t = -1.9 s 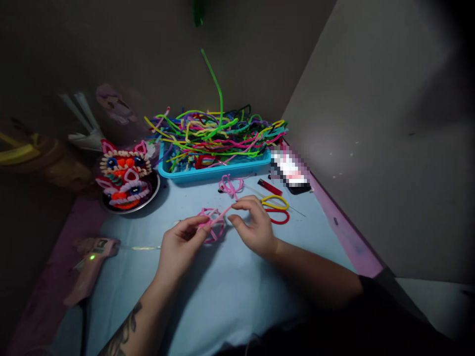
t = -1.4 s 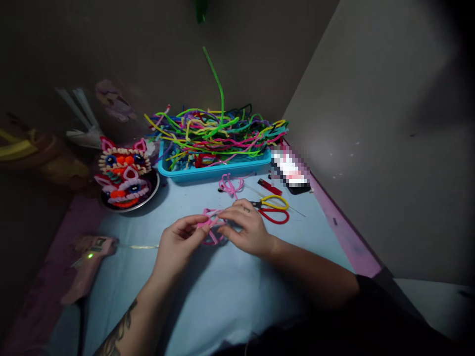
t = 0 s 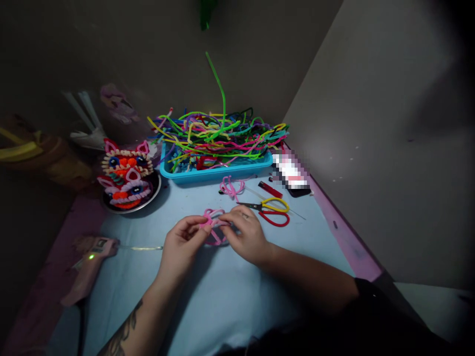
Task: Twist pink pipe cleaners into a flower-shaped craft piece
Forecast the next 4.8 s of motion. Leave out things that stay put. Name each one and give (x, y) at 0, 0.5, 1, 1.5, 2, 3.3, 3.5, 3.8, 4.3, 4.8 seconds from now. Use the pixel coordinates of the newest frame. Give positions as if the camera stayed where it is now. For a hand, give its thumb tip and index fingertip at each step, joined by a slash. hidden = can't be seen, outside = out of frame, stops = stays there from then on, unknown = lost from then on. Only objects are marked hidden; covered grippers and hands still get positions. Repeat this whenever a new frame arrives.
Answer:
pink pipe cleaner flower frame: (215, 227) (210, 226) (212, 229) (216, 234) (217, 230) (210, 221) (208, 219) (209, 222) (214, 225) (214, 226)
left hand: (214, 225)/(206, 221) (215, 225)/(208, 222) (219, 229)/(212, 225) (215, 228)/(209, 224) (214, 226)/(207, 223) (211, 223)/(201, 216) (211, 224)/(200, 216) (215, 230)/(206, 219) (219, 229)/(207, 217) (220, 235)/(212, 218)
right hand: (222, 223)/(218, 221) (223, 223)/(213, 221) (225, 228)/(213, 224) (224, 233)/(214, 232) (227, 230)/(218, 229) (221, 228)/(209, 224) (220, 228)/(209, 225) (227, 220)/(224, 219) (225, 218)/(226, 217) (217, 228)/(220, 233)

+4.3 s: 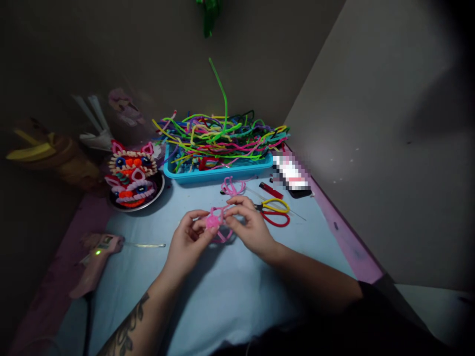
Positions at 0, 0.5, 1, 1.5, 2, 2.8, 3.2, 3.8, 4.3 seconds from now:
left hand: (220, 227)/(208, 215) (221, 233)/(213, 217) (218, 235)/(211, 214) (218, 227)/(208, 209) (221, 227)/(212, 212) (216, 224)/(206, 208) (216, 224)/(205, 209) (210, 220)/(203, 209) (212, 222)/(198, 209)
right hand: (225, 217)/(227, 216) (218, 226)/(221, 231) (218, 224)/(220, 225) (219, 219)/(221, 222) (220, 217)/(222, 223) (226, 224)/(218, 223) (220, 224)/(221, 221) (222, 225)/(217, 224) (220, 229)/(213, 230)

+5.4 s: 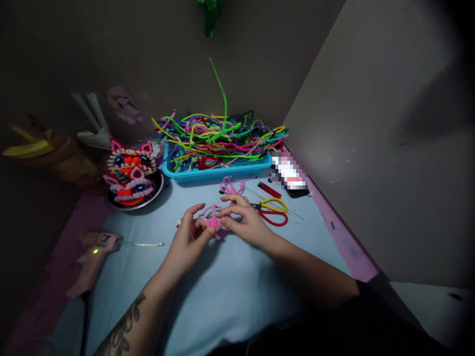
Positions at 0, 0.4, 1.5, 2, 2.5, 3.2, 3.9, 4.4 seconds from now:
pink pipe cleaner flower frame: (213, 222) (217, 222) (217, 216) (214, 219) (214, 221) (212, 217) (211, 223) (216, 212)
left hand: (216, 227)/(206, 207) (207, 222)/(200, 204) (210, 224)/(200, 216) (215, 224)/(202, 210) (217, 225)/(202, 212) (213, 225)/(198, 211) (210, 223)/(199, 208) (209, 222)/(203, 217)
right hand: (221, 219)/(218, 218) (220, 219)/(225, 225) (223, 215)/(224, 221) (222, 221)/(220, 223) (222, 221)/(222, 221) (219, 223)/(217, 226) (218, 223)/(216, 226) (222, 215)/(224, 221)

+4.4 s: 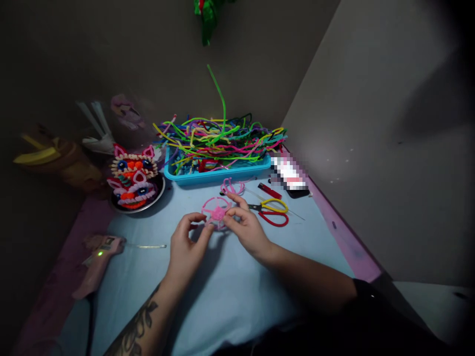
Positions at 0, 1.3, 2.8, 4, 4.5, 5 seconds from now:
pink pipe cleaner flower frame: (217, 214) (208, 216) (213, 228) (212, 220) (209, 216) (216, 220)
short pink pipe cleaner: hidden (227, 195) (222, 218) (222, 219) (221, 213) (230, 211)
left hand: (210, 224)/(204, 219) (208, 218)/(198, 211) (213, 225)/(205, 212) (215, 226)/(205, 211) (211, 226)/(200, 207) unknown
right hand: (223, 217)/(224, 223) (233, 199)/(234, 203) (225, 216)/(222, 220) (217, 226)/(218, 216) (223, 219)/(220, 221) (222, 223)/(222, 224)

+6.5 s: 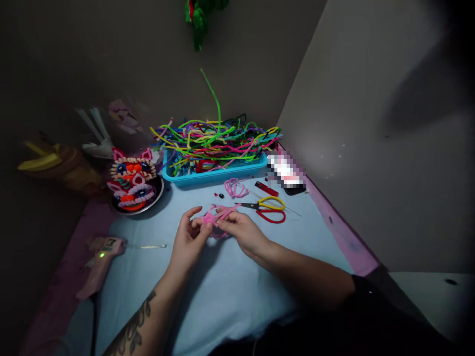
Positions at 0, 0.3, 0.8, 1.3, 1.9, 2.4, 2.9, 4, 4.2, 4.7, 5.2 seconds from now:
pink pipe cleaner flower frame: (212, 221) (210, 218) (211, 218) (213, 219) (212, 221) (211, 220) (212, 218) (214, 231) (212, 229) (214, 222) (212, 220)
left hand: (215, 223)/(202, 210) (211, 222)/(199, 212) (215, 224)/(202, 214) (215, 226)/(209, 216) (217, 227)/(215, 221) (215, 226)/(213, 221) (216, 225)/(211, 212) (213, 225)/(205, 212) (214, 226)/(206, 212) (199, 219)/(195, 211) (213, 224)/(213, 218)

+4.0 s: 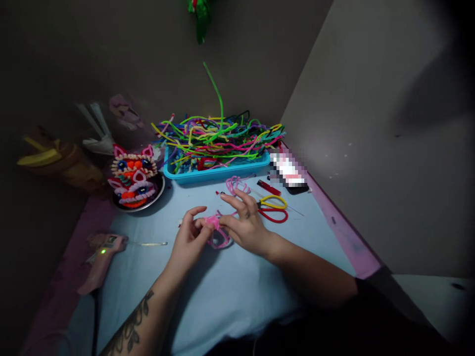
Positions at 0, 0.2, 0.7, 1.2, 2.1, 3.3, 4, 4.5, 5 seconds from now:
pink pipe cleaner flower frame: (215, 229) (214, 228) (216, 220) (213, 219) (212, 221) (208, 216) (207, 215) (218, 222) (214, 217)
left hand: (215, 223)/(206, 210) (216, 225)/(208, 211) (200, 218)/(196, 210) (214, 222)/(214, 216) (212, 221)/(209, 215) (210, 221)/(204, 215) (210, 221)/(207, 216) (221, 229)/(221, 225) (218, 228)/(207, 220)
right hand: (222, 224)/(217, 225) (221, 224)/(217, 227) (228, 219)/(219, 222) (223, 220)/(218, 221) (227, 214)/(219, 213) (223, 228)/(211, 223) (220, 232)/(207, 229) (225, 210)/(224, 206) (217, 221)/(223, 223)

